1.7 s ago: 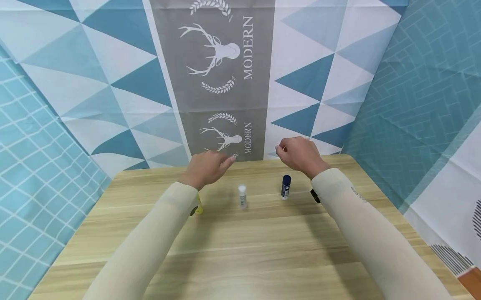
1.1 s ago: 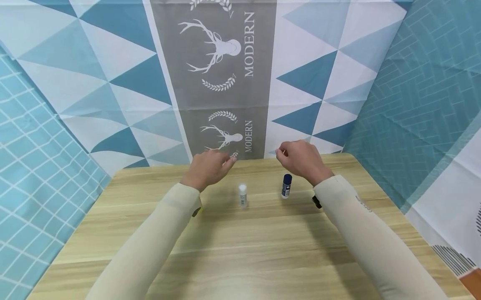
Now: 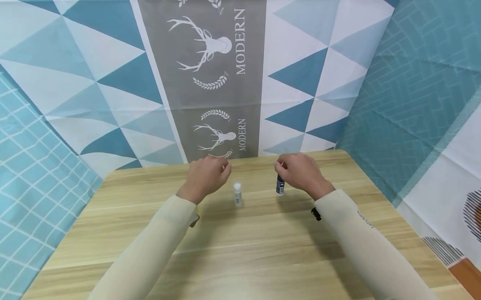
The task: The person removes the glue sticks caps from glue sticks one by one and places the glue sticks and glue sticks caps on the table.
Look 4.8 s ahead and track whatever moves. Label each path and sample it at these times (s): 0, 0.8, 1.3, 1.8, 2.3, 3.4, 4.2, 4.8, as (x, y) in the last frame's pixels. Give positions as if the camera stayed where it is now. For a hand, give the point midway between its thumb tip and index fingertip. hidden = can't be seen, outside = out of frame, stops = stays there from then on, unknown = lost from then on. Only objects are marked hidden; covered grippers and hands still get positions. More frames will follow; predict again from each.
left hand: (219, 170) (230, 180) (241, 186) (251, 190) (260, 197) (267, 207) stops
right hand: (273, 166) (278, 176) (283, 185) (286, 187) (293, 189) (283, 191) (277, 190) (277, 190)

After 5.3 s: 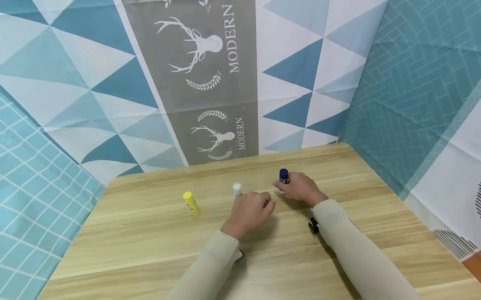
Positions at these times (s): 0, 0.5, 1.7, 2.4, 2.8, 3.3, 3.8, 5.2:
dark blue glue stick: (284, 182) (286, 181) (286, 188) (286, 191) (283, 190) (284, 190) (286, 191) (288, 191)
dark blue cap: (283, 173) (283, 171) (275, 179) (277, 182) hidden hidden hidden (268, 178)
left hand: (265, 206) (273, 191) (271, 182) (272, 185) (268, 184) (261, 178) (254, 175) (263, 181)
right hand: (278, 189) (282, 188) (275, 194) (275, 196) (272, 196) (280, 197) (284, 199) (285, 199)

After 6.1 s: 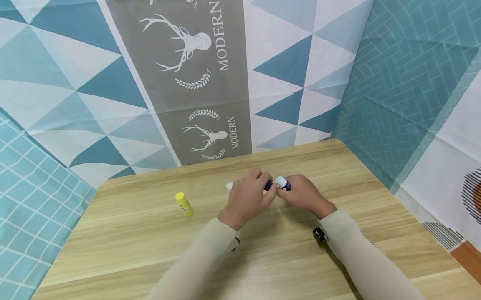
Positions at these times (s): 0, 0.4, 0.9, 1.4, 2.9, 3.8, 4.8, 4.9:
dark blue cap: (268, 185) (271, 192) (276, 204) (280, 214) (295, 229) (291, 228) stops
left hand: (268, 185) (271, 192) (275, 205) (278, 216) (294, 230) (289, 230) (281, 250) (281, 251)

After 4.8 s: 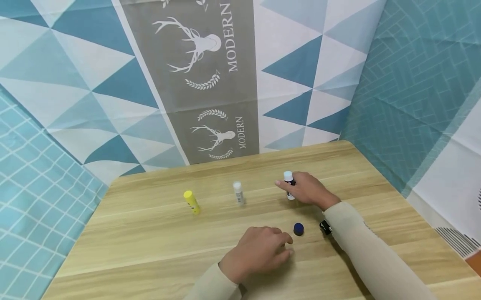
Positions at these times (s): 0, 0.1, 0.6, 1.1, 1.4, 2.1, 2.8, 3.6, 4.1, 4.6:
left hand: (287, 251) (288, 251) (287, 253) (289, 254) (290, 257) (289, 263) (280, 258) (269, 251) stops
right hand: (281, 188) (281, 188) (281, 187) (280, 190) (280, 190) (284, 191) (285, 203) (255, 206) (249, 201) (238, 204)

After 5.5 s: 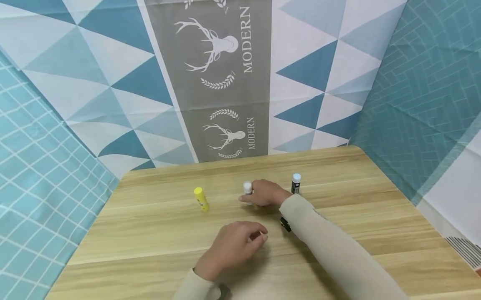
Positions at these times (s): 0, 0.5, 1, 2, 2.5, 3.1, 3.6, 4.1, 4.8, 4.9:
white glue stick: (249, 193) (254, 193) (259, 202) (261, 207) (262, 206) (263, 206) (264, 203) (265, 201) stops
clear plastic cap: (247, 186) (251, 185) (252, 194) (251, 201) hidden hidden hidden hidden (238, 193) (238, 193)
left hand: (263, 239) (240, 203) (247, 195) (251, 201) (246, 199) (247, 200) (244, 195) (240, 193) (240, 188) (240, 189)
right hand: (242, 203) (247, 203) (256, 211) (255, 216) (257, 213) (258, 214) (259, 212) stops

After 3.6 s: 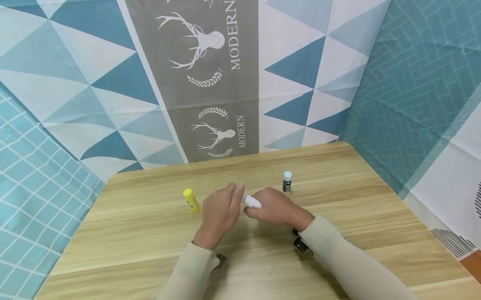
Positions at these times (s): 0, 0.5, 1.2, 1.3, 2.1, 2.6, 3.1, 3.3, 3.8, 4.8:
clear plastic cap: hidden hidden (228, 194) (228, 194) (231, 197) (232, 198) (233, 199) (233, 201) (236, 205) (238, 210)
left hand: (234, 196) (229, 194) (230, 189) (230, 189) (232, 196) (233, 194) (232, 198) (233, 199) (236, 204) (237, 211)

